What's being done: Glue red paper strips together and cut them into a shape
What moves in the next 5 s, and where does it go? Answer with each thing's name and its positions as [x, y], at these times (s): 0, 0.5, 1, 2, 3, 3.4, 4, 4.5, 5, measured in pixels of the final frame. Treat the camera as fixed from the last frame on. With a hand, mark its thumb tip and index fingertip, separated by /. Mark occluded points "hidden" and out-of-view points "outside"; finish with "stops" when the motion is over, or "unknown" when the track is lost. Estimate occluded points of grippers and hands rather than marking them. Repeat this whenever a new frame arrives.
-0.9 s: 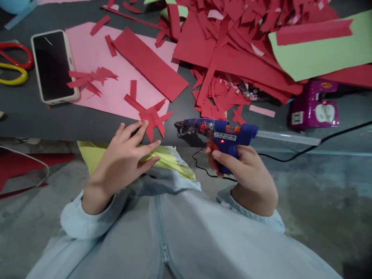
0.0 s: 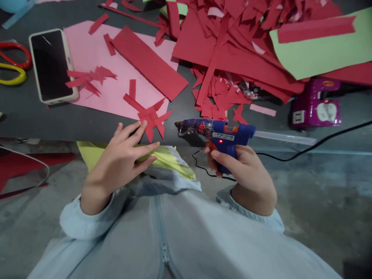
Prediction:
blue hot glue gun: [223, 135] [223, 136] [224, 136] [230, 135] [225, 131] [202, 116] [196, 118] [196, 117] [197, 115]
left hand: [153, 156]/[158, 144] [154, 157]/[157, 147] [159, 148]/[162, 125] [153, 141]/[152, 121] [155, 132]/[153, 113] [157, 131]/[152, 112] stops
right hand: [204, 151]/[207, 159] [206, 151]/[207, 158] [208, 152]/[207, 159] [213, 151]/[209, 155] [208, 146]/[204, 152] [187, 134]/[188, 142] [182, 134]/[194, 154] [180, 134]/[192, 154] [180, 130]/[195, 153]

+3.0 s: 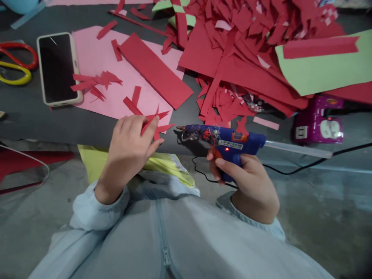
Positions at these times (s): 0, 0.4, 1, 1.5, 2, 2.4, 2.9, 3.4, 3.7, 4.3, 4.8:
blue hot glue gun: [229, 143] [207, 128] [201, 129] [200, 128] [202, 126] [201, 127] [203, 125] [234, 117] [233, 118] [231, 121] [232, 123]
left hand: [158, 139]/[157, 120] [160, 139]/[156, 119] [162, 140]/[158, 120] [162, 140]/[156, 120] [162, 140]/[155, 120] [162, 140]/[155, 120] [161, 140]/[155, 120] [165, 140]/[155, 118] [164, 140]/[159, 117] [166, 137]/[162, 118] [168, 136]/[165, 115]
right hand: [211, 158]/[207, 162] [191, 144]/[191, 152] [185, 144]/[197, 164] [184, 143]/[195, 165] [184, 141]/[199, 164] [185, 141]/[198, 165] [186, 140]/[199, 165] [210, 136]/[210, 146] [209, 137]/[208, 148] stops

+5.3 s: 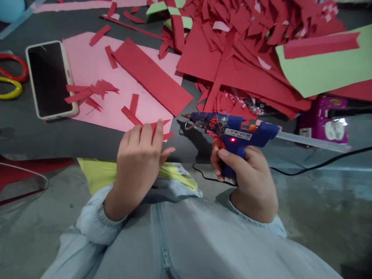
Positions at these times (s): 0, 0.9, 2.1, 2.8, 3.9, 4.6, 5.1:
blue hot glue gun: [236, 133] [240, 138] [242, 143] [219, 152] [207, 153] [211, 151] [214, 151]
woven red paper strip shape with pointed ends: [154, 130] [153, 133] [159, 132] [159, 136] stops
left hand: [175, 148]/[164, 122] [169, 160]/[170, 138] [170, 139]/[168, 135] [161, 137]/[163, 139] [156, 134]/[159, 136] stops
right hand: [213, 149]/[213, 160] [217, 154]/[215, 162] [224, 158]/[214, 162] [206, 166]/[202, 174] [197, 167]/[208, 179] [199, 167]/[211, 182] [202, 166]/[213, 181]

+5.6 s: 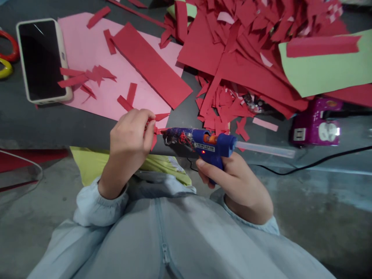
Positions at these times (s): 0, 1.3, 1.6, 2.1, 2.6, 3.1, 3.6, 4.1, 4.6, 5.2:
blue hot glue gun: [205, 146] [201, 146] [212, 143] [250, 135] [240, 136] [244, 145] [263, 150] [250, 144] [243, 127] [253, 120]
woven red paper strip shape with pointed ends: [154, 126] [154, 128] [155, 127] [154, 125] [153, 129] [153, 127] [154, 124] [155, 126] [147, 123] [148, 126]
left hand: [152, 122]/[156, 122] [153, 123]/[156, 124] [153, 123]/[156, 124] [159, 135]/[160, 137] [161, 141]/[166, 133] [164, 142]/[166, 129] [163, 141]/[165, 126] [162, 141]/[164, 125] [143, 124]/[144, 106] [145, 118]/[146, 119]
right hand: [193, 160]/[204, 175] [192, 161]/[202, 175] [199, 159]/[209, 176] [224, 151]/[227, 165] [216, 152]/[221, 164] [220, 156]/[220, 159] [245, 164]/[251, 149] [240, 157]/[258, 150] [231, 138]/[254, 133] [167, 120]/[165, 101]

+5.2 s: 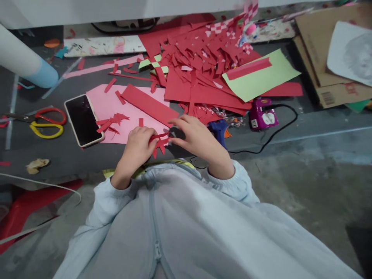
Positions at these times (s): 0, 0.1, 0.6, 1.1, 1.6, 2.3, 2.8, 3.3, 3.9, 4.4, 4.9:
woven red paper strip shape with pointed ends: [159, 143] [159, 140] [145, 136] [151, 139] [148, 135] [147, 137] [150, 136] [153, 131] [160, 133] [158, 140] [153, 139]
left hand: [157, 139]/[157, 139] [157, 137]/[157, 139] [141, 130]/[142, 131] [147, 132]/[148, 136] [145, 134]/[148, 134] [144, 135]/[145, 136] [149, 135]/[153, 135] [153, 144]/[157, 144] [141, 141]/[155, 133] [159, 133]/[151, 140] [154, 134]/[142, 144]
right hand: [171, 137]/[167, 126] [166, 135]/[162, 131] [180, 122]/[179, 128] [162, 137]/[165, 143] [172, 131]/[172, 135] [172, 135]/[179, 137] [166, 139]/[165, 129] [172, 126]/[163, 127] [165, 129]/[170, 135] [161, 136]/[166, 140] [175, 130]/[177, 134]

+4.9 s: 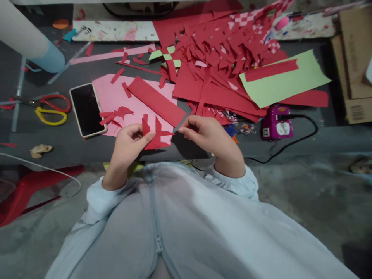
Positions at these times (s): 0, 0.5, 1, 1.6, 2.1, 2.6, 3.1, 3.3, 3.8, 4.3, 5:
woven red paper strip shape with pointed ends: [155, 137] [162, 148] [160, 147] [155, 145] [150, 137] [147, 137] [145, 138] [150, 140] [132, 131] [147, 141] [151, 134]
left hand: [157, 133]/[144, 142] [167, 145]/[157, 151] [162, 143]/[150, 149] [157, 142]/[146, 149] [149, 141]/[138, 150] [145, 141]/[135, 150] [144, 141]/[135, 150] [148, 144]/[141, 153] [132, 137]/[126, 146] [148, 134]/[142, 142] [140, 129]/[144, 142]
right hand: [179, 131]/[181, 135] [160, 135]/[164, 139] [175, 125]/[172, 124] [171, 130]/[172, 134] [154, 141]/[161, 147] [162, 139]/[164, 144] [161, 142]/[162, 134] [153, 144]/[163, 148] [163, 143]/[163, 139] [151, 145]/[159, 149] [152, 140]/[159, 141]

